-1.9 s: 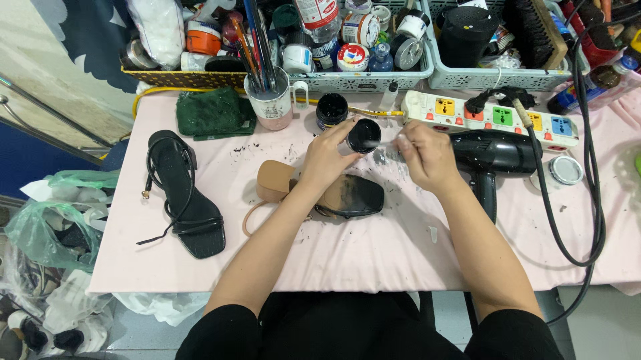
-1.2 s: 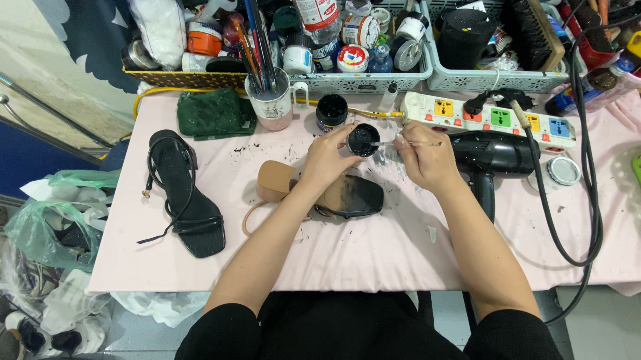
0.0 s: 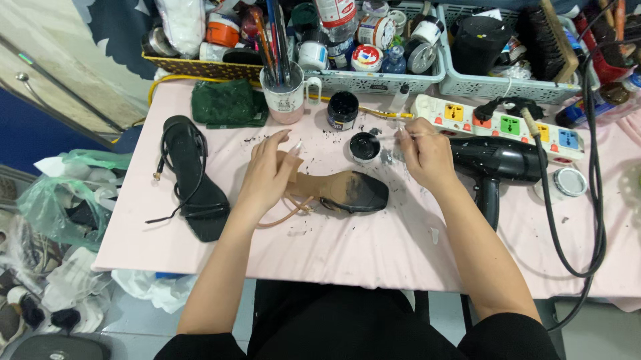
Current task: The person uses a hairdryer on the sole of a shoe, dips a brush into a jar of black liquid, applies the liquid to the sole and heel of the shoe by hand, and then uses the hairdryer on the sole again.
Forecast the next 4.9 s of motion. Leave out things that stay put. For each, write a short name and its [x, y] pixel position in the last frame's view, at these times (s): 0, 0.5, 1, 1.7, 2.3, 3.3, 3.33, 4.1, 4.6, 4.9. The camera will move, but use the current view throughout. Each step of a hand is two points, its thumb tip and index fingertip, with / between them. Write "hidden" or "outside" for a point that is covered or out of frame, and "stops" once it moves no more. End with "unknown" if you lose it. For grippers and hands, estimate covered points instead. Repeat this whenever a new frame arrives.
thin paintbrush: [409, 135] [407, 136] [397, 130] [408, 222] [397, 226] [394, 220] [394, 220] [391, 223] [384, 218] [382, 217]
left hand: [295, 150]/[286, 130] [278, 140]/[289, 147] [273, 137]/[297, 145] stops
right hand: [401, 134]/[403, 137] [401, 134]/[403, 135] [405, 128]/[400, 133] [399, 216]/[406, 217] [389, 219]/[397, 221] [377, 206]/[389, 216] [377, 207]/[389, 216] [375, 207]/[388, 219] [371, 209]/[382, 216] [368, 204]/[380, 213]

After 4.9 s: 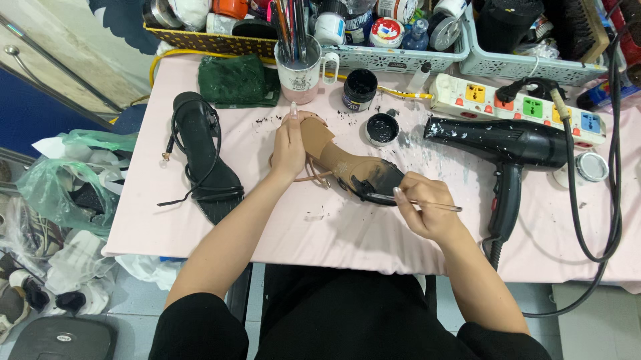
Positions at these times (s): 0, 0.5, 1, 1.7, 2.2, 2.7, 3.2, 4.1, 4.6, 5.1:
thin paintbrush: [411, 202] [409, 203] [424, 197] [426, 197] [434, 201] [435, 193] [433, 183] [415, 214] [422, 214] [430, 197]
right hand: [394, 188]/[409, 198] [395, 188]/[409, 198] [411, 184]/[421, 195] [419, 184]/[426, 193] [420, 187]/[427, 199] [424, 179]/[433, 188] [427, 174]/[432, 183] [412, 192]/[421, 206] [413, 189]/[422, 202] [423, 179]/[432, 191]

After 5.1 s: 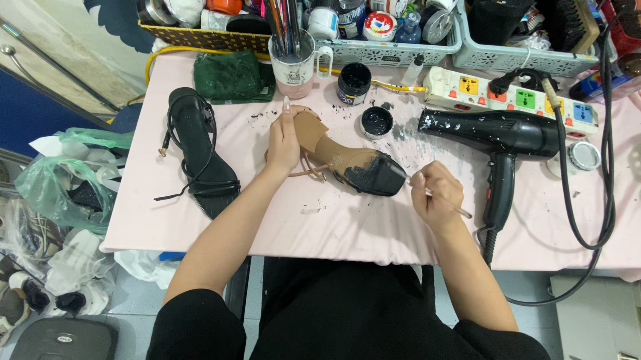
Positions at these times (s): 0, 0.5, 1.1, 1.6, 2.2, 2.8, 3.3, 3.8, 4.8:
thin paintbrush: [427, 190] [437, 187] [437, 168] [435, 173] [424, 187] [406, 203] [411, 214] [416, 219] [413, 219]
right hand: [419, 172]/[429, 183] [427, 169]/[433, 180] [427, 159]/[431, 169] [421, 160]/[426, 169] [414, 167]/[418, 176] [399, 185]/[410, 197] [408, 193]/[414, 209] [415, 197]/[423, 213] [409, 198]/[414, 213]

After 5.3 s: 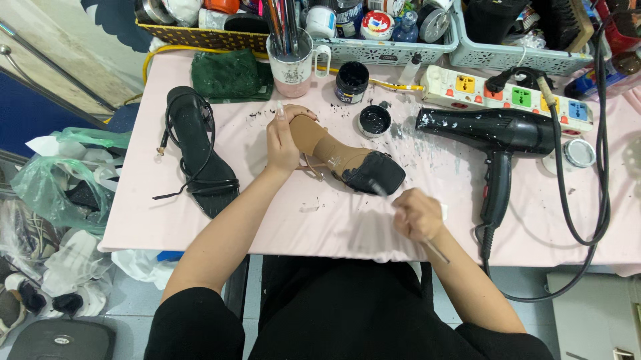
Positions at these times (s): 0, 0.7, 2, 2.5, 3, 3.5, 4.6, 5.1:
thin paintbrush: [409, 220] [432, 196] [397, 201] [436, 161] [386, 177] [381, 189] [368, 207] [364, 205]
tan block-heel sandal: [340, 154] [339, 156] [340, 155] [315, 149] stops
left hand: [280, 111]/[309, 121] [281, 115]/[309, 122] [281, 114]/[310, 122] [249, 113]/[282, 113] stops
right hand: [409, 197]/[408, 210] [424, 181]/[420, 182] [391, 185]/[403, 197] [417, 147]/[425, 151] [373, 161]/[384, 170] [371, 168]/[378, 178] [358, 190]/[371, 200] [356, 191]/[371, 201]

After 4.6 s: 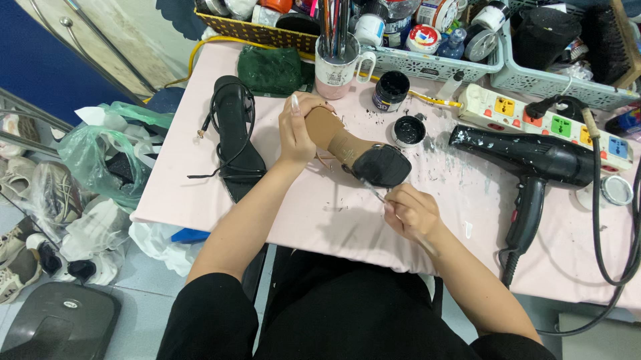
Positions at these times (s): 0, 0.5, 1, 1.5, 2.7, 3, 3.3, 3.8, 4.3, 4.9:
thin paintbrush: [398, 214] [396, 211] [406, 210] [422, 196] [442, 180] [451, 172] [458, 168] [453, 202] [452, 211] [450, 201]
right hand: [389, 196]/[402, 207] [387, 197]/[404, 208] [395, 193]/[411, 205] [408, 185]/[424, 192] [428, 171]/[442, 178] [442, 161]/[452, 170] [454, 155]/[460, 168] [445, 188]/[455, 201] [446, 189]/[449, 207] [436, 183]/[445, 194]

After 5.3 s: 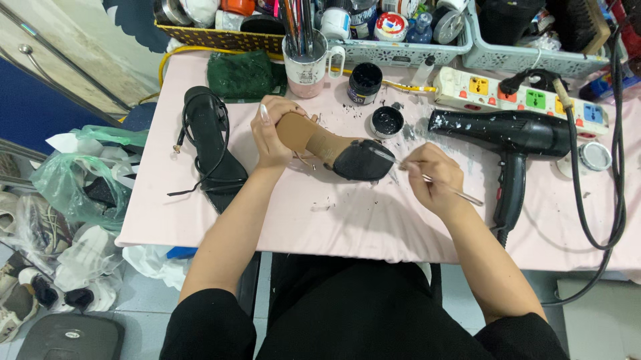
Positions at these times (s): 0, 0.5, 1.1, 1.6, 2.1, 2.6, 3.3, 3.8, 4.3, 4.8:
thin paintbrush: [426, 177] [416, 166] [413, 177] [389, 194] [386, 194] [382, 191] [406, 182] [413, 184] [410, 188] [420, 185]
right hand: [410, 161]/[420, 167] [401, 152]/[412, 159] [397, 160]/[412, 170] [379, 178]/[397, 191] [385, 178]/[384, 188] [380, 175]/[387, 189] [397, 164]/[405, 176] [409, 165]/[416, 180] [408, 172]/[414, 184] [413, 169]/[423, 181]

